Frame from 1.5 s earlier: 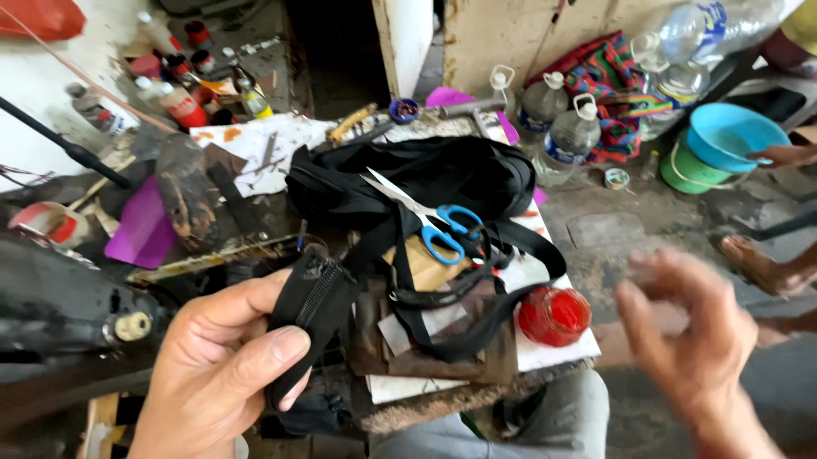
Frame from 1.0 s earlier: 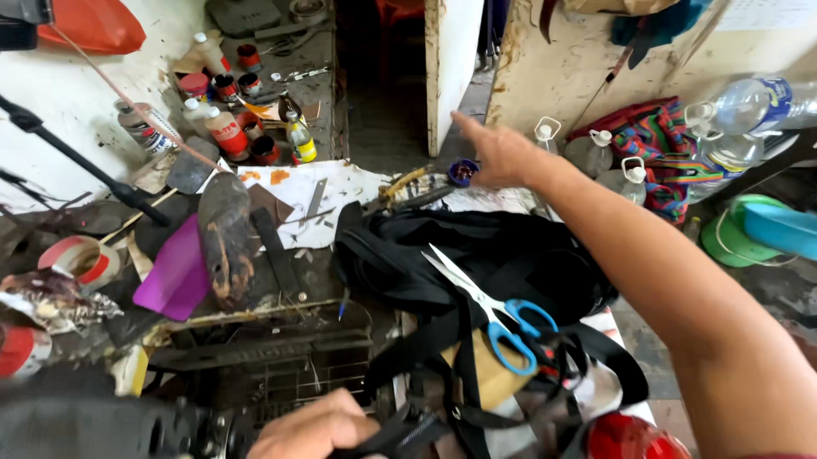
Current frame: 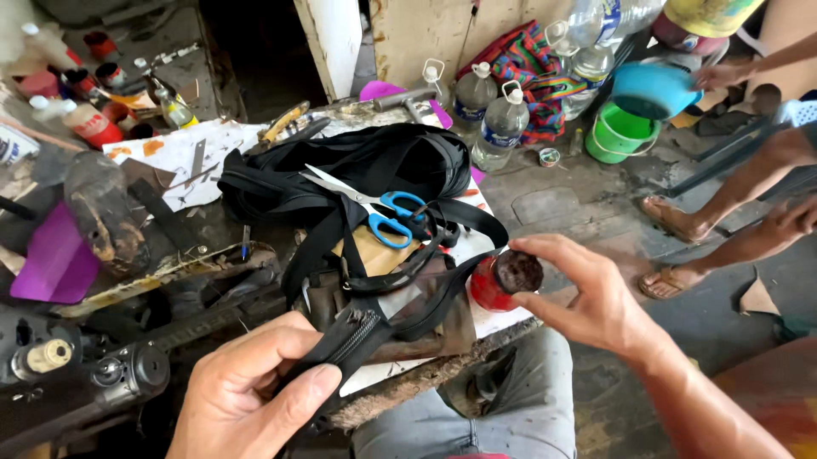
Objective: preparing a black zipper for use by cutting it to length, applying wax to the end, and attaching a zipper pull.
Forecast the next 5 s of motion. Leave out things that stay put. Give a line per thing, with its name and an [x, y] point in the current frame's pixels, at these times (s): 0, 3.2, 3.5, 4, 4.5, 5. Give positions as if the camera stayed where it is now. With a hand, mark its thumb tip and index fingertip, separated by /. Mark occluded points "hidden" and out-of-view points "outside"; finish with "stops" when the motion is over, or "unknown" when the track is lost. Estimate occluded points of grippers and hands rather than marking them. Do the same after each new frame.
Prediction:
short black zipper strip: [334, 354] [382, 456] [366, 422] [348, 353] [354, 346] [378, 342]
left hand: [334, 373]/[337, 380] outside [348, 439]/[363, 409] [346, 357]/[347, 354] [351, 350]/[348, 346] [362, 355]/[365, 348]
right hand: [514, 300]/[516, 245] [526, 273]/[532, 280] [499, 307]/[553, 244] [494, 309]/[544, 245] [536, 301]/[564, 219] [361, 252]/[372, 237]

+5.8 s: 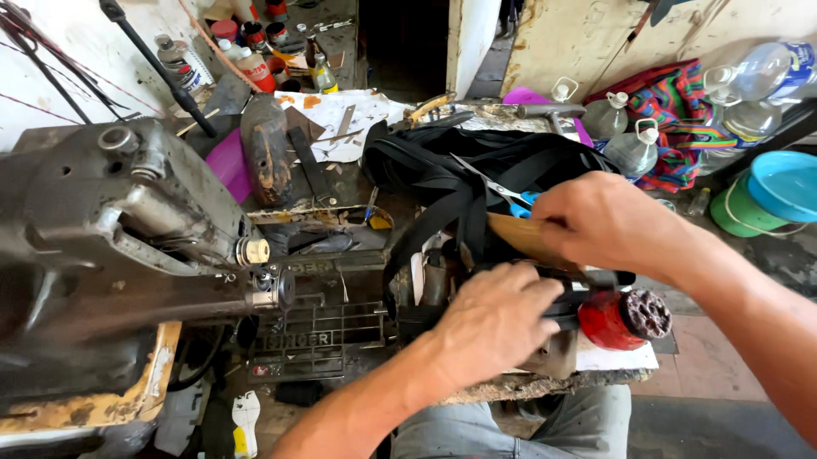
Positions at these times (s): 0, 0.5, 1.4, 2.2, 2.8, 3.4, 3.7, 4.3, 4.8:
short black zipper strip: [492, 319] [515, 341] stops
small brown paper bag: [526, 237] [600, 218] [539, 214] [525, 218] [535, 228] [539, 226] [537, 225] [557, 205] [611, 180]
left hand: [560, 328]/[556, 288] [517, 226]/[504, 179] [468, 210]/[468, 204] [555, 248]/[522, 238] [561, 267]/[540, 246] [555, 270]/[546, 247] [553, 254]/[543, 245] [543, 229]/[541, 221] [550, 268]/[587, 114]
right hand: [550, 228]/[555, 234] [656, 228]/[646, 224] [589, 202]/[584, 199] [543, 211]/[526, 214] [547, 240]/[535, 220] [549, 246]/[545, 216] [542, 261]/[554, 254] [572, 232]/[561, 222] [620, 208]/[611, 177]

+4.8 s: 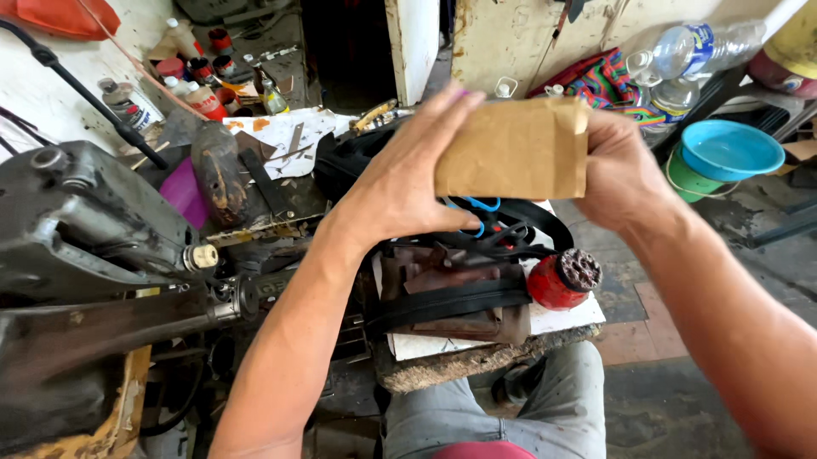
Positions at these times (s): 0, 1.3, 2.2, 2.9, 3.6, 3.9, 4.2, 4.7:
short black zipper strip: [449, 302] [449, 302] [449, 302] [449, 302] [449, 302] [449, 302] [449, 302] [477, 298]
small brown paper bag: [513, 149] [453, 162] [268, 139] [291, 168] stops
worn dark zipper with metal slider: [483, 254] [483, 254] [483, 254] [483, 254] [482, 258] [487, 254] [502, 256] [491, 257]
left hand: [479, 235]/[475, 94] [450, 227]/[442, 145] [277, 171]/[253, 153] [364, 180]/[367, 169] [459, 251]/[458, 251] [452, 254]/[452, 255] [462, 262]/[464, 264] [451, 320]/[445, 307]
right hand: [532, 176]/[519, 149] [482, 129]/[484, 134] [484, 238]/[491, 239] [492, 197]/[485, 209] [499, 236]/[475, 237] [514, 227]/[492, 201] [583, 229]/[567, 245] [530, 393]/[513, 383]

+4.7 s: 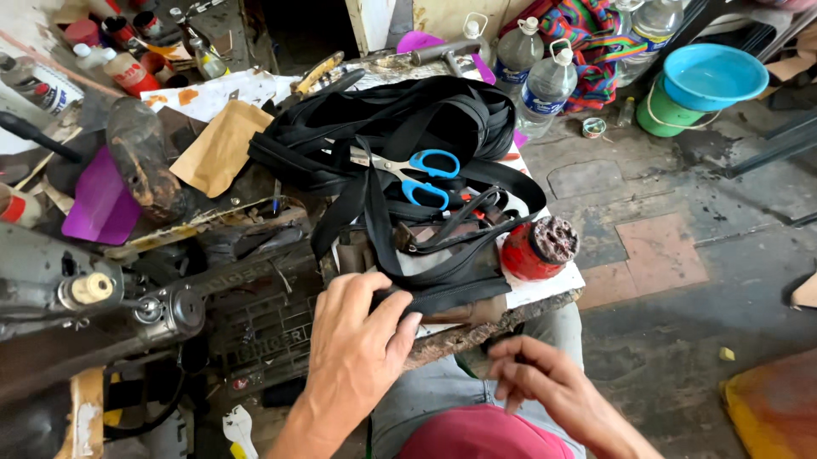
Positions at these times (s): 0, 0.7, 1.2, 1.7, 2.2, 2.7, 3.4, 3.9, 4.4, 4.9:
short black zipper strip: [434, 297] [443, 327] [469, 338] [489, 325] [470, 310] stops
worn dark zipper with metal slider: [460, 232] [460, 232] [460, 232] [457, 224] [438, 241] [436, 243] [438, 249] [438, 249] [434, 247] [414, 253]
left hand: [414, 313]/[406, 298] [411, 329]/[411, 331] [382, 262]/[384, 274] [420, 257]/[421, 253] [385, 275]/[392, 257] [384, 276]/[386, 281] [389, 282]/[394, 275] [380, 285]/[393, 266] [379, 285]/[393, 271] [355, 287]/[357, 286]
right hand: [508, 367]/[491, 357] [461, 329]/[461, 371] [485, 332]/[478, 321] [494, 314]/[482, 305] [485, 302]/[474, 290] stops

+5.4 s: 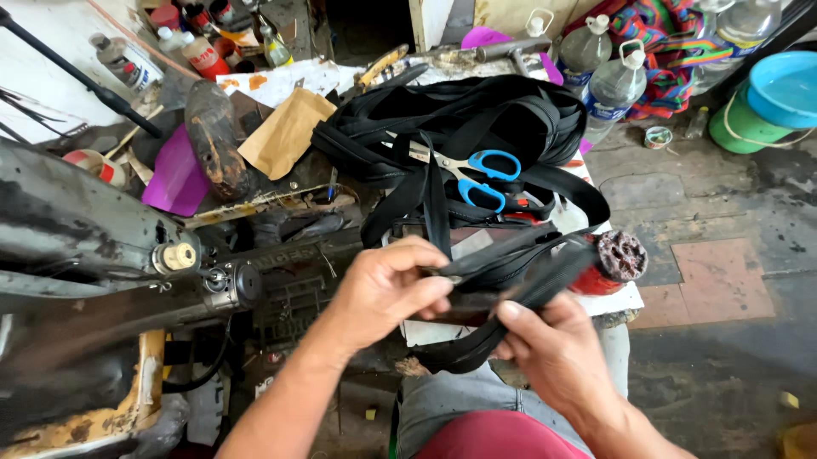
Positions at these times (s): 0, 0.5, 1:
short black zipper strip: [511, 312] [502, 295] [508, 310]
left hand: [449, 287]/[455, 278] [476, 292]/[484, 267] [461, 296]/[468, 278]
right hand: [505, 309]/[503, 310] [489, 290]/[481, 283] [505, 287]/[523, 312]

